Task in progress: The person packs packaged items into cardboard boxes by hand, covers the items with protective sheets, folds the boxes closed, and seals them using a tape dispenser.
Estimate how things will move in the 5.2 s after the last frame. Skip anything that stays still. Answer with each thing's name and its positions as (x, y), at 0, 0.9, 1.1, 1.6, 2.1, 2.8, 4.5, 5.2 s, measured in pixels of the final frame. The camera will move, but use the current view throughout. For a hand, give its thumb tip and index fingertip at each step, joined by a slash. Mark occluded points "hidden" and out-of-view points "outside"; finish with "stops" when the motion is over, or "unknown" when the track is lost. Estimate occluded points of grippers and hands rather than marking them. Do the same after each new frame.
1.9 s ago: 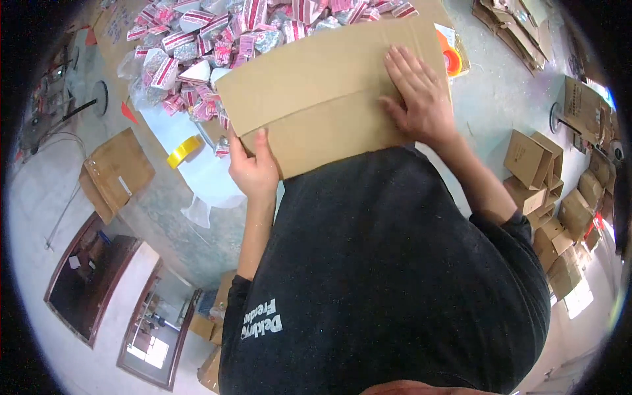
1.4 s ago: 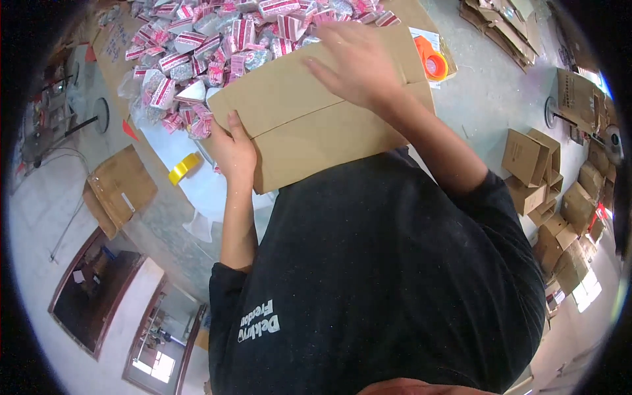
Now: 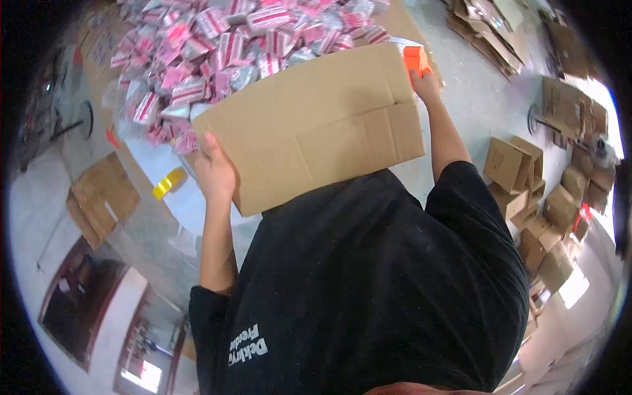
brown cardboard box with closed flaps: (314, 126) (307, 128) (291, 141) (291, 141) (291, 141) (312, 127) (306, 105) (306, 105)
orange tape dispenser: (416, 59) (291, 145) (292, 141) (286, 136) (269, 146) (458, 100) (421, 93) (429, 120)
left hand: (210, 133)/(218, 137) (215, 132)/(219, 127) (214, 167)/(214, 156) (201, 160)/(208, 159) (222, 142)/(219, 136) (224, 148)/(237, 138) (392, 145)/(389, 96) (408, 95)/(413, 93)
right hand: (411, 71)/(419, 76) (300, 168)/(293, 146) (297, 164)/(291, 142) (274, 165)/(309, 138) (253, 162)/(291, 128) (458, 117)/(481, 109) (414, 87)/(417, 78) (438, 141)/(438, 127)

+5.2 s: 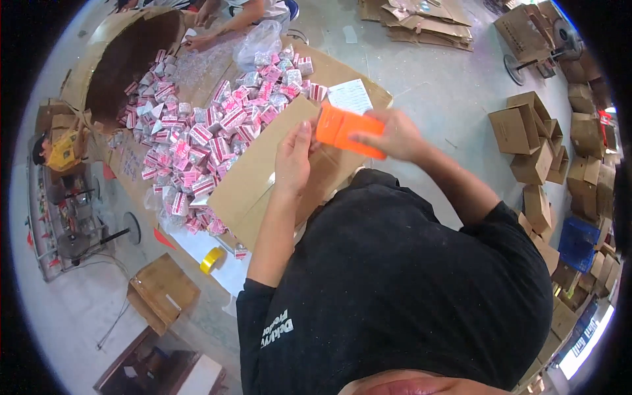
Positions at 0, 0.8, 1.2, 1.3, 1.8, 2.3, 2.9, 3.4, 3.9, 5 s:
brown cardboard box with closed flaps: (276, 178) (276, 178) (276, 178) (276, 178) (282, 161) (277, 157) (293, 169) (279, 173) (291, 172) (291, 172)
orange tape dispenser: (350, 131) (391, 188) (385, 183) (383, 179) (386, 171) (400, 169) (415, 155) (396, 174) (298, 264) (289, 261)
left hand: (311, 126)/(320, 122) (287, 79)/(287, 85) (293, 91)/(287, 93) (290, 98)/(285, 100) (362, 165)/(353, 155) (354, 169)/(343, 152) (317, 105)/(295, 113) (343, 138)/(341, 136) (234, 212)/(240, 211) (229, 167)/(235, 163)
right hand: (351, 142)/(361, 131) (393, 192)/(405, 199) (384, 181)/(401, 194) (379, 177)/(397, 187) (384, 176)/(396, 179) (398, 171)/(412, 174) (411, 153)/(425, 155) (398, 182)/(400, 175) (298, 279)/(308, 264) (283, 269)/(310, 254)

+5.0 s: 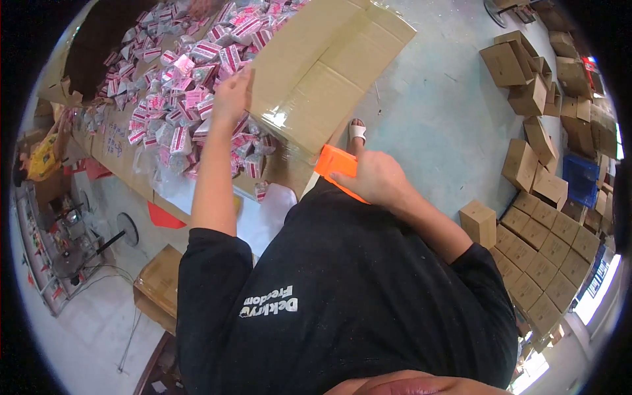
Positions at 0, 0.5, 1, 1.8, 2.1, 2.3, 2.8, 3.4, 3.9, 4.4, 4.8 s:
brown cardboard box with closed flaps: (324, 71) (334, 71) (321, 79) (322, 80) (317, 64) (322, 58) (371, 223) (466, 277) (490, 247) (490, 247) hidden
orange tape dispenser: (340, 170) (400, 139) (394, 28) hidden hidden hidden hidden hidden hidden hidden hidden
left hand: (246, 71)/(250, 74) (261, 103)/(234, 94) (305, 160)/(269, 155) (305, 148)/(286, 146) (292, 144)/(286, 138) (291, 150)/(292, 142) (426, 268)/(414, 258) (493, 256)/(493, 251) (460, 138)/(454, 136) (495, 150)/(490, 147) (508, 147)/(505, 145)
right hand: (336, 180)/(362, 158) (395, 146)/(415, 149) (392, 35)/(402, 36) (330, 5)/(330, 16) (318, 19)/(317, 33) (302, 6)/(304, 21) (320, 211)/(326, 204) (472, 327)/(466, 315) (433, 236)/(421, 238) (507, 237)/(504, 238) (542, 195)/(538, 195)

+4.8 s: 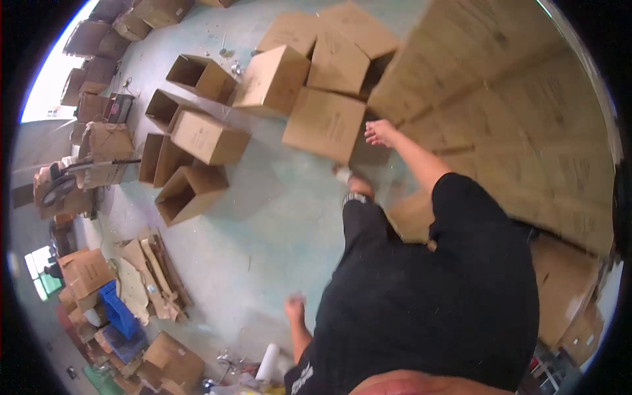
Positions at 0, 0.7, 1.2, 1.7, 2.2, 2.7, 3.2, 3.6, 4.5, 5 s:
open brown cardboard box: (341, 61) (328, 42) (212, 201) outside outside outside outside outside stops
left hand: (302, 298)/(302, 295) (359, 288)/(363, 293) (402, 274)/(406, 271) (392, 327)/(395, 316) outside/(371, 392) outside outside outside outside outside
right hand: (369, 119)/(370, 126) (341, 58)/(342, 59) (221, 201)/(229, 202) (265, 387)/(264, 382) outside outside outside outside outside outside

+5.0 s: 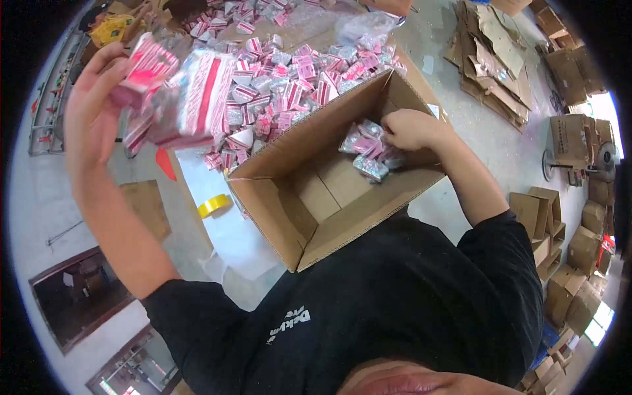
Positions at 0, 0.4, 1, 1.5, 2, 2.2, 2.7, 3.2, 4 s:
bunch of bagged pink cake-slice toys: (176, 97) (305, 183) (320, 184) stops
bunch of bagged pink cake-slice toys: hidden hidden hidden (302, 92) (277, 26) (327, 39) (372, 149) (372, 157) (363, 157)
single pink cake-slice toy: hidden hidden hidden hidden hidden hidden (187, 118) (87, 116) (190, 188)
left hand: (122, 64)/(130, 46) (251, 167)/(245, 152) (315, 195)/(307, 183) (314, 184)/(307, 175) (199, 147)/(209, 150) (215, 129)/(202, 118) (203, 123)/(187, 121) (92, 114)/(96, 99) (173, 198)/(192, 165)
right hand: (380, 127)/(387, 127) (380, 117)/(383, 119) (301, 71)/(305, 71) (302, 89)/(308, 87) outside outside (390, 138)/(396, 141) (390, 140)/(393, 136) (387, 139)/(389, 137)

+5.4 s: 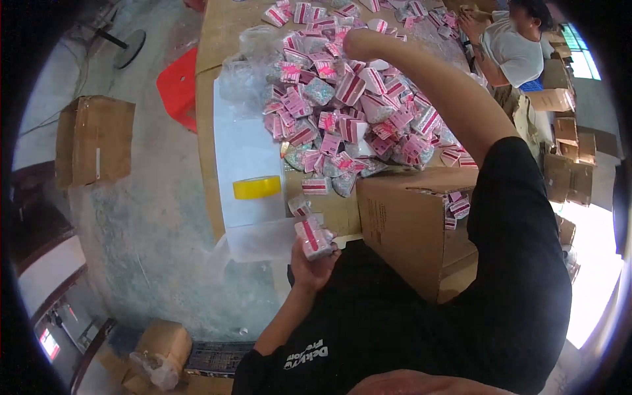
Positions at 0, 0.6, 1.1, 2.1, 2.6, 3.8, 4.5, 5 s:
single pink cake-slice toy: (314, 237) (293, 232) (289, 228) (277, 215) (256, 186) (243, 127) stops
bunch of bagged pink cake-slice toys: (351, 79) (345, 86) (345, 88) (340, 88) (354, 69) (448, 88) (476, 126) (519, 122)
bunch of bagged pink cake-slice toys: hidden hidden hidden hidden hidden hidden (428, 37) (534, 128)
left hand: (296, 237)/(318, 225) (273, 230)/(295, 218) (269, 225)/(294, 216) (258, 215)/(276, 204) (234, 188)/(253, 170) (356, 76)/(358, 62) outside unknown
right hand: (354, 54)/(357, 50) (327, 68)/(330, 66) (318, 78)/(330, 73) (328, 69)/(333, 72) (406, 31)/(407, 37) (564, 68)/(551, 69) (502, 97)/(499, 102) (550, 91)/(541, 90)

